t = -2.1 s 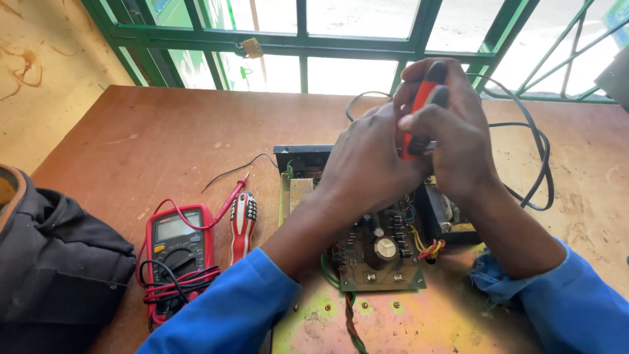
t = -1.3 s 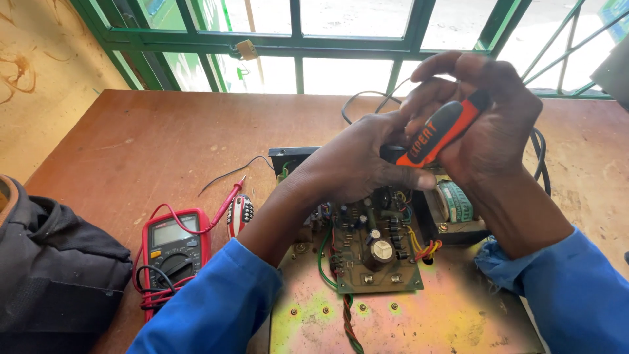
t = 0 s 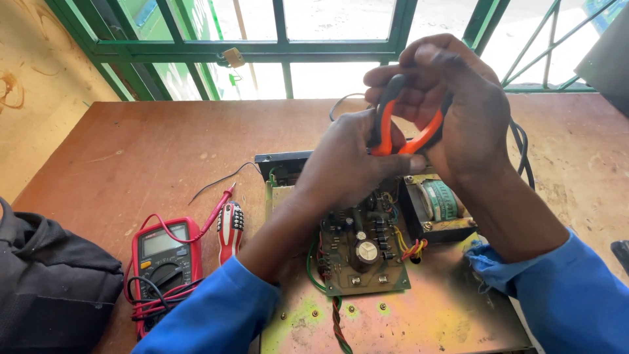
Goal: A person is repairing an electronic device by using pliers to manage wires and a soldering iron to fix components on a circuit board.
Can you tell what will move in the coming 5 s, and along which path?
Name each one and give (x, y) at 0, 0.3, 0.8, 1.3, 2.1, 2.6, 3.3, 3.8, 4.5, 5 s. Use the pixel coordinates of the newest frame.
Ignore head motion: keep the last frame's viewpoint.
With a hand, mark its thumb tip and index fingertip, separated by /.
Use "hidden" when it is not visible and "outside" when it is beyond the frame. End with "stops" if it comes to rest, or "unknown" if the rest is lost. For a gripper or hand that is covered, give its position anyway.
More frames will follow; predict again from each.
orange and black pliers: (401, 140) (395, 137) (383, 133) (404, 132) (390, 140) (393, 138) (395, 139) (407, 142) (284, 77) (279, 92)
left hand: (423, 168)/(395, 158) (405, 151)/(402, 137) (416, 140)/(392, 121) (410, 165)/(393, 121) (419, 158)/(377, 150) (424, 149)/(384, 140) (400, 166)/(381, 172) (420, 156)/(384, 146) (316, 81)/(328, 115) (302, 74)/(309, 101)
right hand: (420, 60)/(409, 67) (381, 102)/(429, 61) (386, 73)/(400, 59) (416, 123)/(409, 75) (384, 72)/(395, 56) (434, 41)/(413, 95) (375, 103)/(388, 72) (440, 45)/(392, 63) (383, 184)/(389, 190) (384, 181)/(402, 193)

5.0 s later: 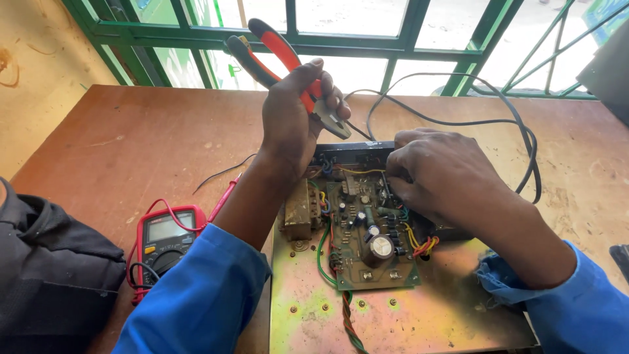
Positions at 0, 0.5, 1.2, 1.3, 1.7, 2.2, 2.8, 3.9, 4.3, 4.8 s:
left hand: (319, 63)/(326, 91) (328, 65)/(332, 96) (333, 67)/(337, 107) (333, 67)/(337, 106) (334, 68)/(338, 107) (336, 66)/(340, 108) (337, 66)/(340, 110) (338, 66)/(341, 108) (338, 67)/(343, 110) (330, 78)/(331, 93)
right hand: (394, 177)/(411, 190) (388, 176)/(401, 184) (384, 174)/(407, 185) (391, 178)/(401, 183) (387, 175)/(409, 186) (385, 174)/(408, 184) (384, 173)/(403, 181) (390, 177)/(398, 185) (395, 175)/(393, 181) (419, 157)/(422, 166)

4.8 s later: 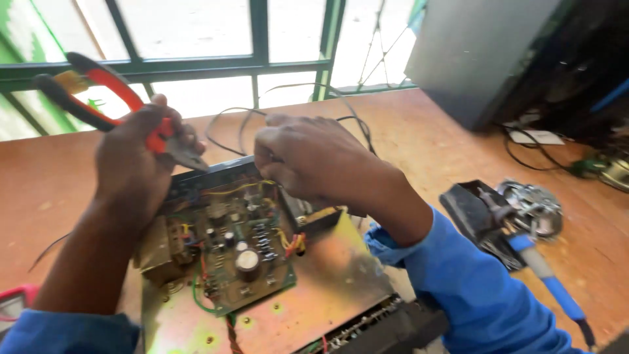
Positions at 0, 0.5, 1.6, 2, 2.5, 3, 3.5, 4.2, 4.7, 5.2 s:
orange and black pliers: (128, 113) (133, 119) (127, 120) (129, 121) (123, 115) (222, 116) (309, 81) (270, 121) (247, 171) (253, 145)
green circuit board: (241, 250) (241, 250) (241, 250) (241, 250) (241, 250) (241, 250) (251, 250) (248, 248) (228, 248) (227, 244)
small round speaker with screws on its magnet: (531, 208) (531, 208) (529, 188) (477, 190) (390, 227) (379, 226) stops
left hand: (165, 106)/(171, 121) (162, 108)/(168, 126) (164, 107)/(172, 122) (163, 104)/(179, 133) (158, 92)/(180, 131) (268, 121)/(297, 152) (255, 333)/(235, 185) (251, 342)/(234, 179) (239, 333)/(213, 181) (241, 323)/(203, 187)
right hand: (271, 165)/(276, 173) (523, 157)/(524, 159) (516, 184)/(535, 168) (471, 194)/(475, 158) (383, 235)/(392, 202) (277, 178)/(259, 154) (294, 100)/(302, 102) (257, 145)/(274, 174) (241, 193)/(268, 197) (263, 182)/(261, 184)

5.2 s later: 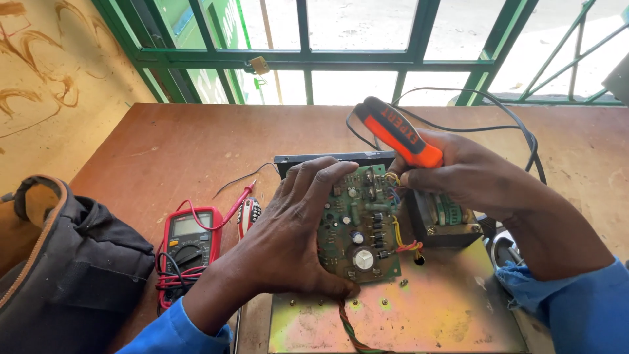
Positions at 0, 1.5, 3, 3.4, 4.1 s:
orange and black pliers: (405, 140) (382, 171) hidden (230, 268) (230, 268)
green circuit board: (358, 224) (347, 241) (355, 234) (362, 253) (335, 210)
left hand: (353, 298)/(354, 168) (351, 216)/(349, 165) (281, 236)/(273, 215) (367, 266)/(369, 255) (393, 259)/(390, 266)
right hand: (401, 177)/(397, 178) (368, 204)/(382, 195) outside outside outside

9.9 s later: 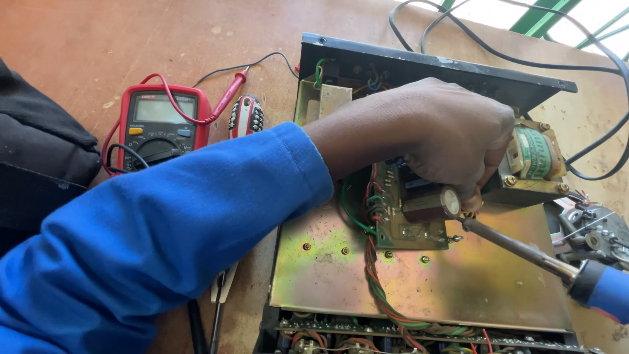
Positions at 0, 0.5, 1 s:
left hand: (466, 212)/(463, 196) (460, 215)/(455, 191) (480, 209)/(458, 200)

